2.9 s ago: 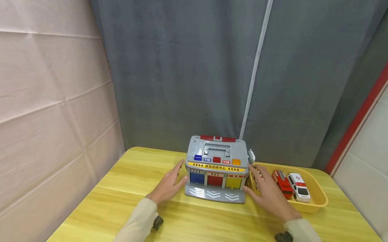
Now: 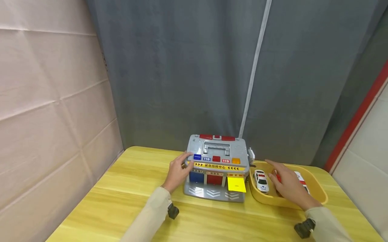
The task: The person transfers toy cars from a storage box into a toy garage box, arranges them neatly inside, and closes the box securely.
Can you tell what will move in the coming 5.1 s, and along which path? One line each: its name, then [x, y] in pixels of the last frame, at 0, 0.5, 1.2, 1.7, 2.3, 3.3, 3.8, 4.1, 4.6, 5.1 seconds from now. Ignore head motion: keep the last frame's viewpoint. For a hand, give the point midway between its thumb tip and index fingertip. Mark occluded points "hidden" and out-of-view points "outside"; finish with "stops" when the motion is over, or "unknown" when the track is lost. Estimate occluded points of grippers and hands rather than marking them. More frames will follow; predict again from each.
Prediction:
white toy ambulance: [301, 181] [301, 181] [296, 181] [295, 181] [295, 181] [296, 180] [297, 180] [297, 179] [289, 182] [281, 186]
right hand: [268, 169] [295, 174] [300, 183] unknown

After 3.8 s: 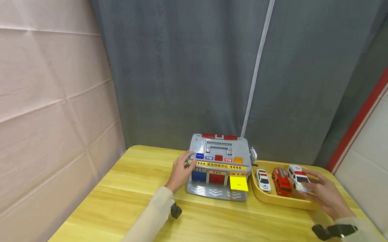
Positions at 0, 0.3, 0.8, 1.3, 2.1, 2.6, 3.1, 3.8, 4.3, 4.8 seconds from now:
white toy ambulance: [299, 179] [299, 178] [291, 181] [283, 185] [268, 188] [264, 193] [261, 195] [253, 200] [243, 201] [238, 197]
right hand: [304, 177] [304, 176] [296, 181] [287, 186] [274, 191] [269, 195] [266, 197] [257, 202] [248, 200] [240, 196]

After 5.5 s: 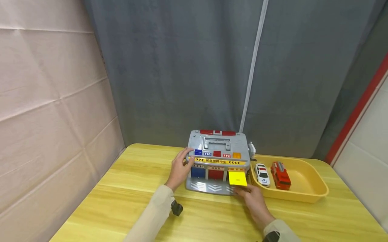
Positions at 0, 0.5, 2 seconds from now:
right hand: [237, 190] [245, 185] [239, 165]

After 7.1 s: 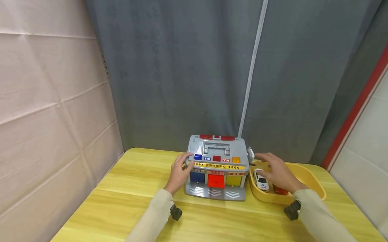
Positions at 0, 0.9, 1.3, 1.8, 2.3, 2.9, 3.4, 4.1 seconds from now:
red toy fire truck: [281, 190] [278, 179] [278, 179] [279, 177] [280, 178] [280, 177] [280, 176] [272, 178]

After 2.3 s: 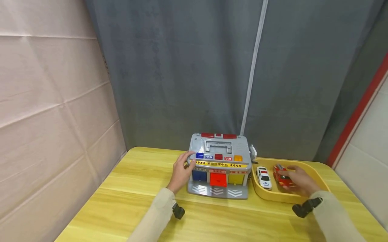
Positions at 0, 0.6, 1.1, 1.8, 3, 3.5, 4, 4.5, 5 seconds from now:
red toy fire truck: [283, 176] [283, 175] [283, 174] [275, 177] [253, 194] [239, 197] [225, 197] [219, 194] hidden
right hand: [286, 170] [283, 172] [285, 174] [276, 179] [256, 200] [241, 204] [226, 199] [223, 194] [219, 189]

